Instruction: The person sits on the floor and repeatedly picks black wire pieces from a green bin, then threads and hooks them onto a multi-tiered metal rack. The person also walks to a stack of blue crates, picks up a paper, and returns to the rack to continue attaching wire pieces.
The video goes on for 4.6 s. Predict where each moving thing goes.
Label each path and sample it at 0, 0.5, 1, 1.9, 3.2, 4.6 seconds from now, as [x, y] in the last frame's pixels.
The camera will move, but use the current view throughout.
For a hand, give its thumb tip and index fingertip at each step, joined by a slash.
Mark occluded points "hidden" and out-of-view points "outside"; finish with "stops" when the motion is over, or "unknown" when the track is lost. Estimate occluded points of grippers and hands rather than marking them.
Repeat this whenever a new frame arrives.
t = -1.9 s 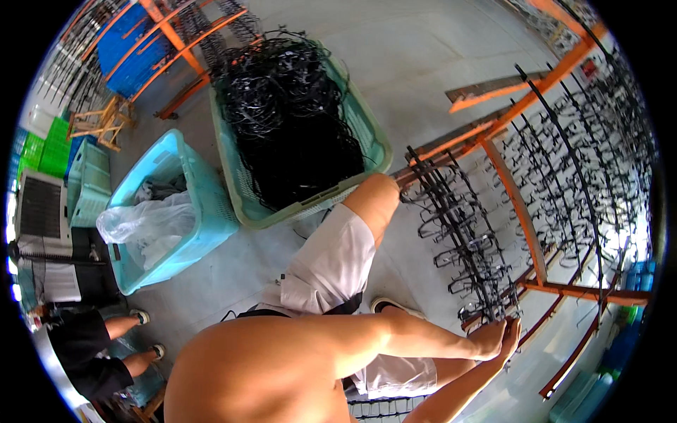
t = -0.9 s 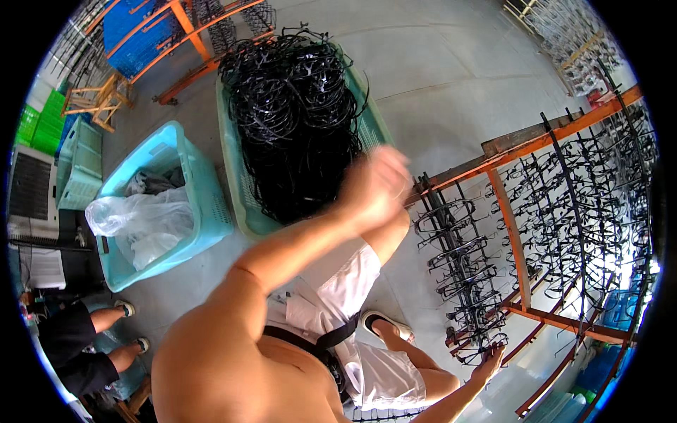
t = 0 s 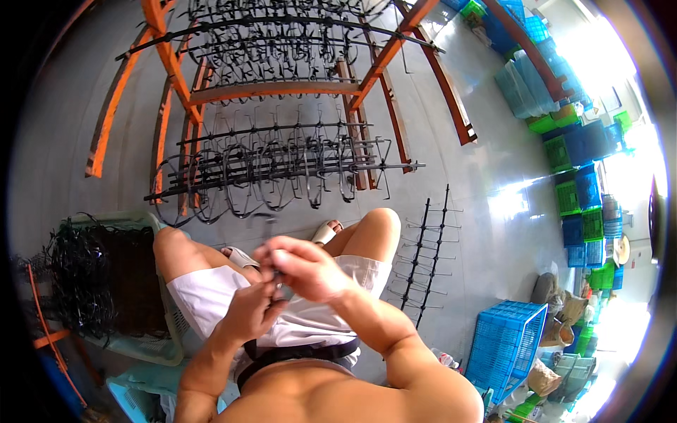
black curved wire piece: [275, 270] [376, 173] stops
left hand: [285, 303]/[280, 284] [380, 217]/[374, 205] [380, 203]/[373, 194] [379, 205]/[375, 195] [385, 197]/[381, 199] [355, 251]/[349, 235]
right hand: [284, 251]/[263, 254] [382, 154]/[372, 152] [375, 153]/[368, 153] [374, 156]/[367, 156] [377, 154]/[370, 158] [390, 152]/[387, 143]

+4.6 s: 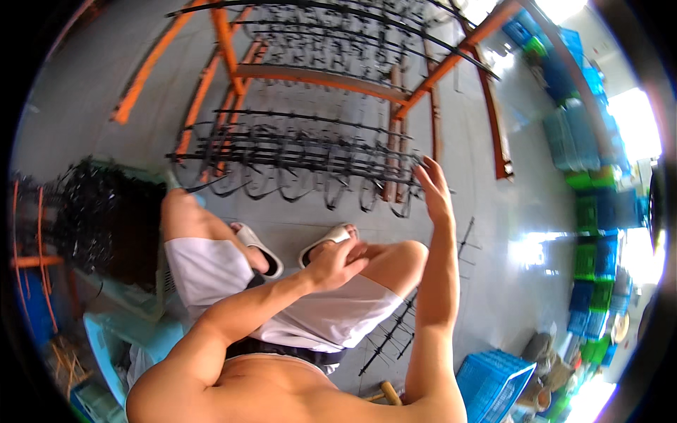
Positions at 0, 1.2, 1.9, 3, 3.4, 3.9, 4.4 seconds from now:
bunch of black wire pieces: hidden hidden [99, 213] [195, 259] [228, 245] [308, 236] [307, 232]
black curved wire piece: hidden hidden hidden hidden [492, 229] [420, 174] [422, 179]
left hand: [361, 261]/[359, 243] [122, 210]/[107, 194] [106, 222]/[97, 220] [198, 243]/[200, 244] [281, 254]/[284, 237] [350, 215]/[353, 209] [352, 207]/[352, 202]
right hand: [423, 169]/[423, 160] [242, 221]/[244, 206] [125, 230]/[132, 219] [231, 248]/[237, 245] [474, 262]/[460, 261] [433, 176]/[421, 182] [434, 196]/[425, 190]

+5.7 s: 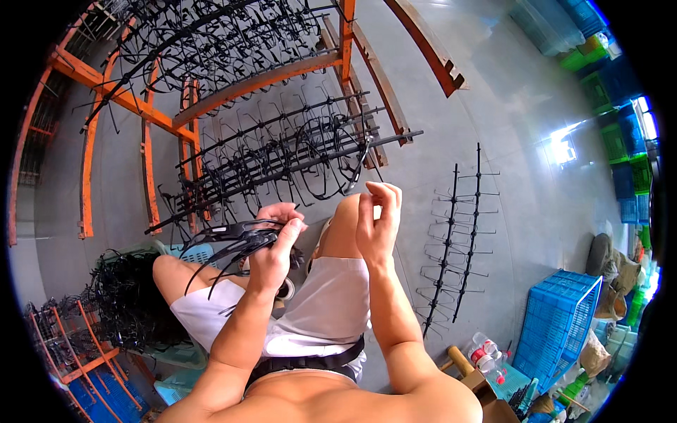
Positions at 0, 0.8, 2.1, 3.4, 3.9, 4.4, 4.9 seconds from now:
bunch of black wire pieces: [238, 243] [254, 263] [271, 237] [267, 230] [272, 217] stops
black curved wire piece: [349, 153] [349, 153] [349, 153] [349, 153] [349, 153] [362, 153] [383, 174]
black curved wire piece: hidden [473, 171] [376, 136] [378, 140] stops
left hand: [298, 221]/[297, 210] [293, 251]/[294, 240] [311, 207]/[308, 202] [308, 198]/[305, 192] [311, 200]/[309, 196] [312, 200]/[310, 195] [308, 196]/[306, 191]
right hand: [356, 199]/[360, 185] [484, 204]/[470, 201] [399, 143]/[391, 137] [389, 168]/[389, 153] [369, 179]/[373, 174] [351, 172]/[360, 179] [392, 207]/[391, 200]

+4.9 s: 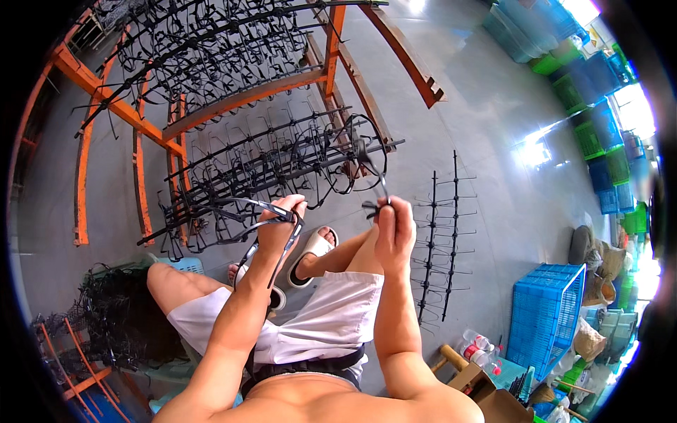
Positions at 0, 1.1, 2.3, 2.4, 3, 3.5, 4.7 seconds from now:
bunch of black wire pieces: [264, 222] [263, 230] [265, 229] [265, 230] [263, 231] [277, 233] [274, 230]
black curved wire piece: [374, 178] [323, 159] [333, 164] [333, 165] [329, 163] [331, 162] [323, 161]
left hand: [303, 202]/[301, 198] [302, 210]/[301, 205] [305, 197]/[301, 192] [305, 197]/[301, 192] [305, 208]/[303, 204] [311, 212]/[311, 213] [309, 216]/[307, 211]
right hand: [383, 207]/[381, 201] [338, 150]/[331, 151] [335, 195]/[335, 183] [335, 193]/[334, 184] [342, 174]/[340, 169] [324, 125]/[324, 136] [326, 137]/[334, 136]

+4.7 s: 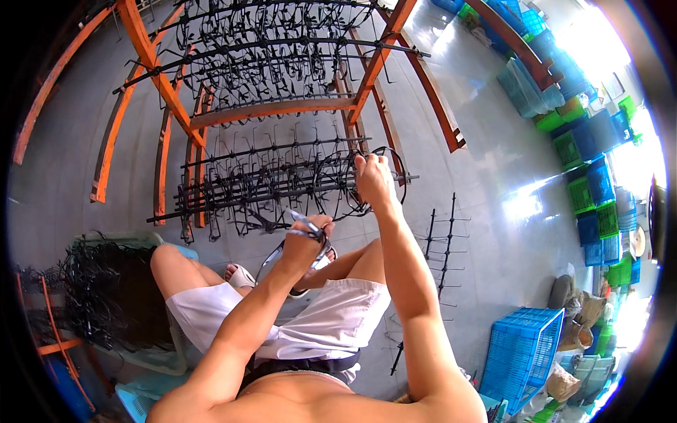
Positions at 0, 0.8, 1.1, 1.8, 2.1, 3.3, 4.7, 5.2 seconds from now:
bunch of black wire pieces: [296, 235] [270, 239] [262, 273] [253, 266] [253, 266] [253, 260] [248, 256] [231, 301]
black curved wire piece: hidden hidden [403, 206] [333, 183] [333, 182] [326, 185] stops
left hand: [331, 227]/[330, 223] [272, 235]/[280, 228] [307, 266]/[310, 259] [288, 234]/[287, 230] [287, 233]/[287, 230] [286, 222]/[285, 218] [252, 242]/[264, 251] [266, 285]/[269, 270]
right hand: [358, 161]/[363, 161] [314, 249]/[312, 240] [417, 228]/[406, 225] [341, 184]/[339, 184] [337, 185]/[334, 184] [330, 212]/[331, 196] [276, 267]/[273, 257] [357, 219]/[348, 212]

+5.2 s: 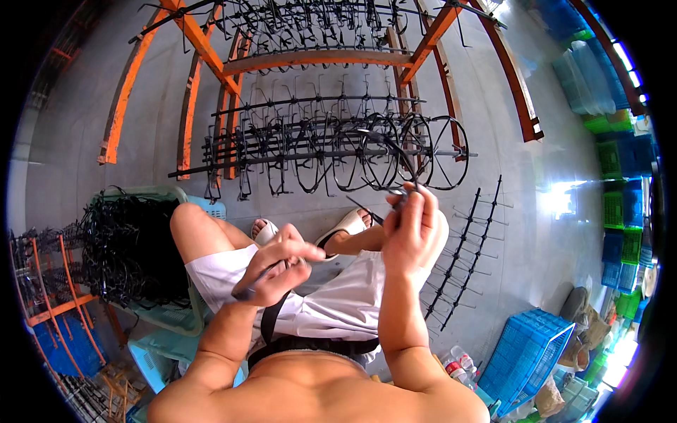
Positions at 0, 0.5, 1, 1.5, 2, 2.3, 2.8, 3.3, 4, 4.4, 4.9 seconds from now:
bunch of black wire pieces: [259, 280] [263, 234] [264, 230] [268, 216] [267, 217] [269, 219] [243, 233] hidden hidden hidden hidden
black curved wire piece: [400, 167] [341, 149] [341, 149] [340, 150] [339, 150] [339, 150] [332, 154] stops
black curved wire piece: hidden hidden hidden hidden hidden hidden hidden [348, 169] [303, 152] stops
left hand: [302, 265]/[307, 247] [288, 199]/[288, 191] [288, 194]/[287, 186] [288, 171]/[286, 165] [290, 174]/[287, 168] [291, 176]/[289, 169] [244, 196]/[269, 183] [256, 214]/[251, 203] unknown
right hand: [414, 196]/[405, 186] [353, 152]/[347, 147] [353, 159]/[347, 149] [329, 184]/[337, 167] [331, 177]/[335, 167] [335, 177]/[337, 166] [327, 205]/[340, 182] [364, 197]/[350, 190] [311, 153]/[304, 144] [309, 163]/[302, 154] [294, 182]/[298, 170]

